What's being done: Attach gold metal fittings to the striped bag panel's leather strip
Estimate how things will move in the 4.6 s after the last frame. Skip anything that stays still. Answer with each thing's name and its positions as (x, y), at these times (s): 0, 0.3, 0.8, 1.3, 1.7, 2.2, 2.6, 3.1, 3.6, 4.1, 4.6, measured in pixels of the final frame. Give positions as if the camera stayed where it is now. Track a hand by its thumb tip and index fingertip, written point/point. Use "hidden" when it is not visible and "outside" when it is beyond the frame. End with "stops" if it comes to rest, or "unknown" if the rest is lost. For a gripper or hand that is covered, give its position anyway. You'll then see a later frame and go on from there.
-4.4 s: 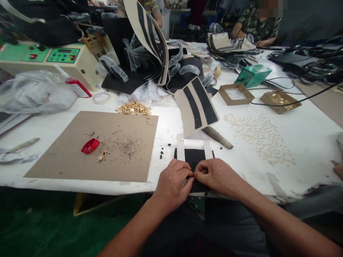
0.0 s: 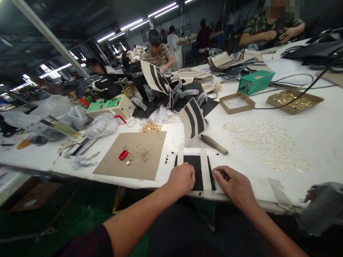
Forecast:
gold metal clasp fitting: hidden (214, 171) (212, 170) (214, 171) (194, 169) (189, 178) stops
left hand: (191, 174)/(192, 178) (187, 170)/(191, 172) (189, 179)/(192, 181) (184, 177)/(185, 175) (179, 178)/(180, 175) (184, 180)/(186, 176) (184, 180)/(187, 178) (185, 176)/(188, 177) (184, 176)/(187, 178) (183, 177)/(187, 178) (183, 179)/(186, 180)
right hand: (215, 171)/(214, 173) (215, 170)/(215, 172) (215, 168)/(217, 170) (212, 172)/(213, 171) (195, 172)/(194, 169) (192, 179)/(189, 177) (191, 179)/(190, 180) (191, 179)/(191, 181) (190, 175)/(192, 178) (191, 178)/(189, 179) (191, 178)/(190, 178)

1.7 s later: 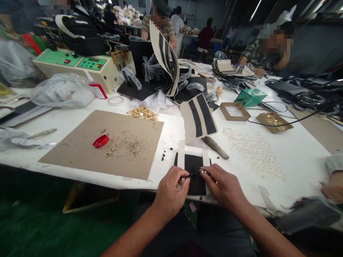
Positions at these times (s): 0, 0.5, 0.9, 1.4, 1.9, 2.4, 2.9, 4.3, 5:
gold metal clasp fitting: (202, 171) (195, 181) (195, 181) (194, 180) stops
right hand: (205, 175)/(201, 172) (198, 183)/(193, 179) (198, 183)/(196, 183) (198, 182)/(196, 184) (197, 178)/(197, 182) (198, 181)/(194, 182) (197, 181)/(194, 181) (196, 178)/(194, 182) (214, 135)/(221, 129)

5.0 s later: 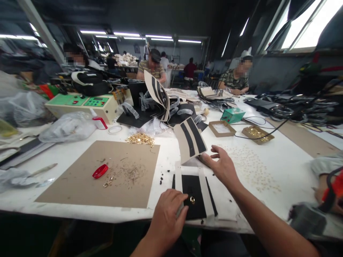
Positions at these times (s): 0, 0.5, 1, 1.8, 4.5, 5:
beige and black striped bag panel: (190, 140) (202, 152) outside outside outside outside
grey electric screwdriver: (304, 221) (304, 221) (304, 221) (304, 221) (296, 255) outside
left hand: (184, 205)/(189, 197) (165, 172)/(166, 166) (193, 218)/(193, 200) (203, 239)/(197, 218) (222, 238)/(214, 223) (209, 225)/(200, 207)
right hand: (205, 154)/(211, 147) (218, 160)/(212, 148) unknown

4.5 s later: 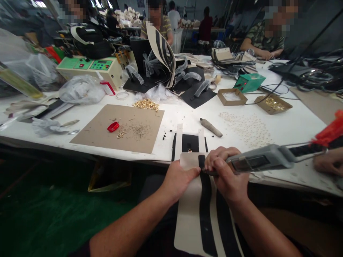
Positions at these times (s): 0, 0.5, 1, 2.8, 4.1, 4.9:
beige and black striped bag panel: (206, 206) (203, 190) (201, 184) (194, 194) (190, 173) (191, 171)
grey electric screwdriver: (255, 160) (270, 179) (289, 203) (277, 165) stops
left hand: (203, 166)/(200, 160) (194, 155)/(189, 147) (193, 149)/(188, 143) (196, 178)/(197, 174) (186, 144)/(185, 143) (185, 146)/(183, 146)

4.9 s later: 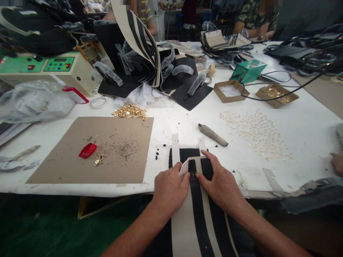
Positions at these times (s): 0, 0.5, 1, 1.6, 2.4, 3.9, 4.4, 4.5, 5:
beige and black striped bag panel: (199, 213) (200, 213) (199, 215) (201, 194) (198, 211) (197, 219) (199, 220) (198, 221) (201, 218)
left hand: (187, 172)/(184, 170) (185, 174)/(182, 172) (185, 174)/(182, 155) (190, 177)/(193, 172) (191, 183)/(192, 177) (193, 184)/(191, 176) (193, 185)/(192, 174) (193, 184)/(192, 174) (192, 180)/(194, 174)
right hand: (200, 172)/(201, 151) (198, 173)/(194, 161) (197, 175)/(193, 166) (221, 165)/(219, 154) (239, 153)/(239, 155) (193, 175)/(193, 178) (193, 173)/(195, 177) (192, 172)/(194, 177) (295, 217)/(306, 215)

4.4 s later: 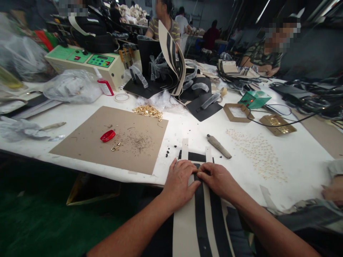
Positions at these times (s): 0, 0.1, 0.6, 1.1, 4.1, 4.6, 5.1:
beige and black striped bag panel: (201, 214) (200, 214) (203, 213) (204, 218) (204, 216) (160, 133) (146, 182)
gold metal clasp fitting: hidden hidden hidden hidden hidden (194, 153) (152, 190)
grey electric screwdriver: (305, 216) (305, 216) (305, 215) (317, 208) (266, 198) (275, 200) (292, 202)
left hand: (199, 182)/(200, 173) (199, 182)/(200, 173) (199, 178)/(201, 173) (199, 182)/(201, 176) (169, 223)/(198, 205) (167, 140)/(167, 136) (135, 155)/(139, 150)
right hand: (200, 173)/(201, 177) (199, 172)/(200, 176) (287, 225)/(296, 229) (285, 196)/(285, 192) (259, 196)/(251, 193) unknown

